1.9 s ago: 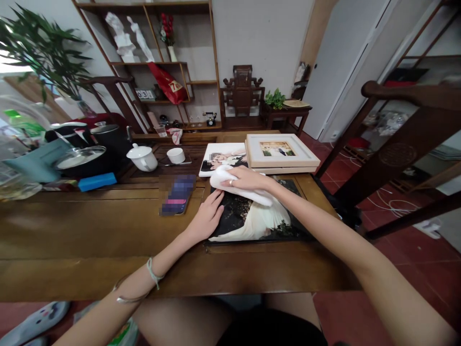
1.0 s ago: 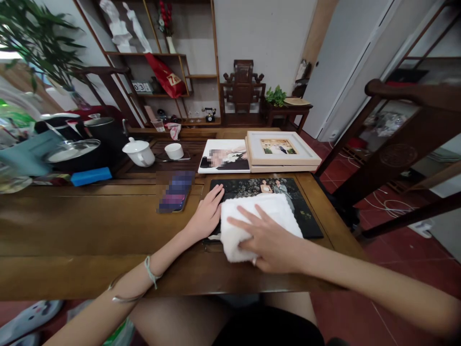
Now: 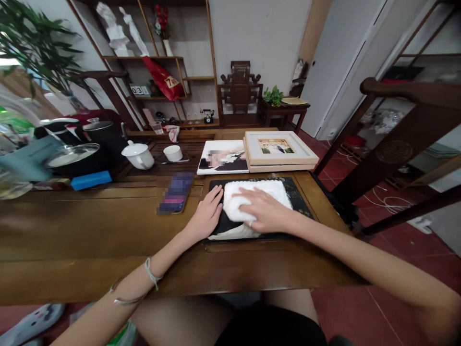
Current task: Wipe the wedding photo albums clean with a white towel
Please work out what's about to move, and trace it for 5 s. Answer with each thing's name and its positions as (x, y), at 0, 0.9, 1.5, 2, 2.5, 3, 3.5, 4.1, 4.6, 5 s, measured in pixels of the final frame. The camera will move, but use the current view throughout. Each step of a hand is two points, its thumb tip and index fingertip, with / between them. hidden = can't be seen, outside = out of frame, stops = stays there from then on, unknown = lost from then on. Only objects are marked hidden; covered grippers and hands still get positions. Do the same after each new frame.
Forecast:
white towel: (256, 202) (268, 189) (274, 197) (270, 235) (287, 190) (284, 203) (271, 233) (269, 210) (274, 189) (248, 234)
right hand: (249, 223)/(240, 217) (256, 202)/(252, 198) (268, 211)/(263, 209) (277, 260)/(264, 260) (282, 204)/(281, 204) (286, 223)/(283, 225) (277, 260)/(266, 258) (261, 233)/(251, 225) (259, 201)/(254, 197) (226, 264)/(220, 253)

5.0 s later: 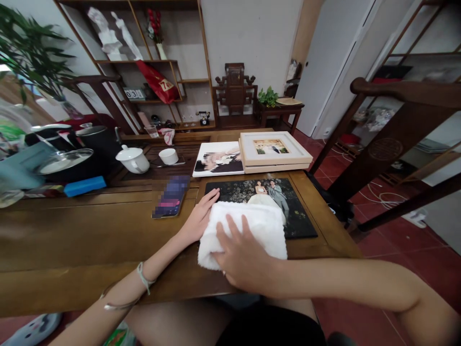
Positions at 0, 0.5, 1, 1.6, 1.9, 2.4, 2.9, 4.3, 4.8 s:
white towel: (243, 235) (261, 198) (230, 184) (230, 182) (240, 185) (258, 191) (253, 218) (258, 204) (264, 189)
right hand: (222, 266)/(216, 255) (240, 199)/(240, 197) (209, 185)/(216, 184) (209, 183)/(216, 183) (218, 184)/(226, 184) (242, 195)/(244, 195) (247, 246)/(239, 239) (249, 227)/(241, 221) (253, 203)/(249, 200)

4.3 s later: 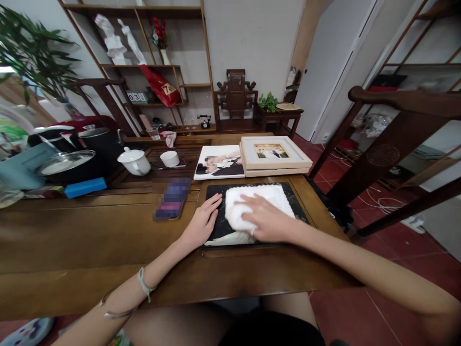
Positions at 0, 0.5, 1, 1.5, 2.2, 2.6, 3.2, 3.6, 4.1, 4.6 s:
white towel: (259, 208) (265, 192) (250, 250) (266, 193) (271, 190) (264, 241) (279, 190) (267, 232) (278, 229) (280, 192)
right hand: (250, 231)/(242, 225) (254, 206)/(250, 203) (231, 283)/(224, 268) (257, 207)/(253, 205) (265, 202)/(263, 202) (271, 270)/(261, 270) (273, 205)/(272, 205) (272, 262)/(262, 261) (276, 257)/(266, 254) (273, 205)/(274, 205)

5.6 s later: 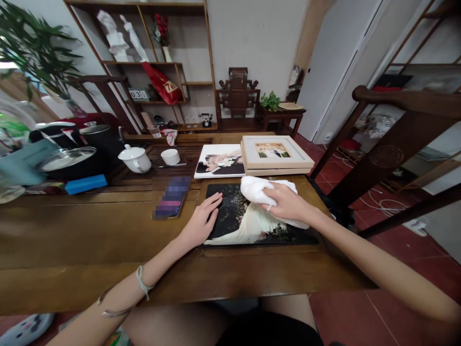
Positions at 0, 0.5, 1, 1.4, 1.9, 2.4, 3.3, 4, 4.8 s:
white towel: (272, 199) (232, 185) (261, 189) (254, 192) (251, 213) (252, 226) (260, 250) (271, 202) (276, 194)
right hand: (261, 203)/(262, 202) (212, 184)/(218, 183) (239, 186)/(244, 188) (242, 203)/(239, 201) (239, 236)/(230, 227) (236, 252)/(228, 241) (250, 281)/(242, 269) (263, 222)/(258, 218) (266, 210)/(263, 207)

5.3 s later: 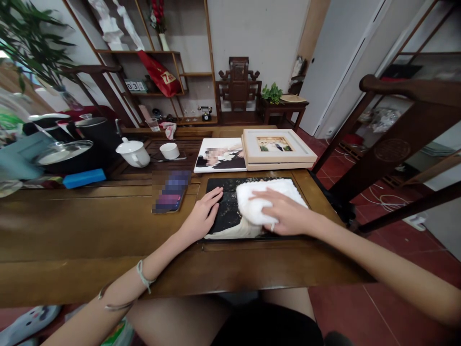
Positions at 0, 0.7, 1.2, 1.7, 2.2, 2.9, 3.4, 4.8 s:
white towel: (270, 202) (267, 233) (290, 216) (285, 208) (283, 188) (281, 184) (256, 222) (250, 246)
right hand: (268, 225)/(264, 222) (269, 268)/(263, 265) (282, 234)/(279, 234) (279, 229)/(281, 231) (275, 204)/(275, 204) (270, 196)/(267, 194) (257, 256)/(249, 250) (226, 279)/(224, 265)

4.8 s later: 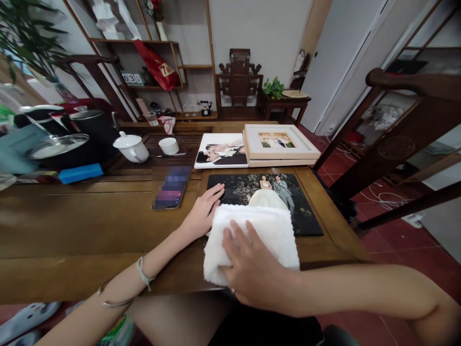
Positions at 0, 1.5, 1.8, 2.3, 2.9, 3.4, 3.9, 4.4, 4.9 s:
white towel: (251, 243) (260, 179) (253, 179) (248, 181) (255, 184) (254, 222) (257, 191) (256, 201) (262, 206)
right hand: (227, 276)/(225, 262) (241, 175)/(245, 179) (232, 175)/(238, 178) (232, 179)/(234, 180) (243, 198)/(237, 195) (237, 255)/(230, 242) (240, 212)/(235, 206) (241, 225)/(236, 218) (253, 235)/(248, 231)

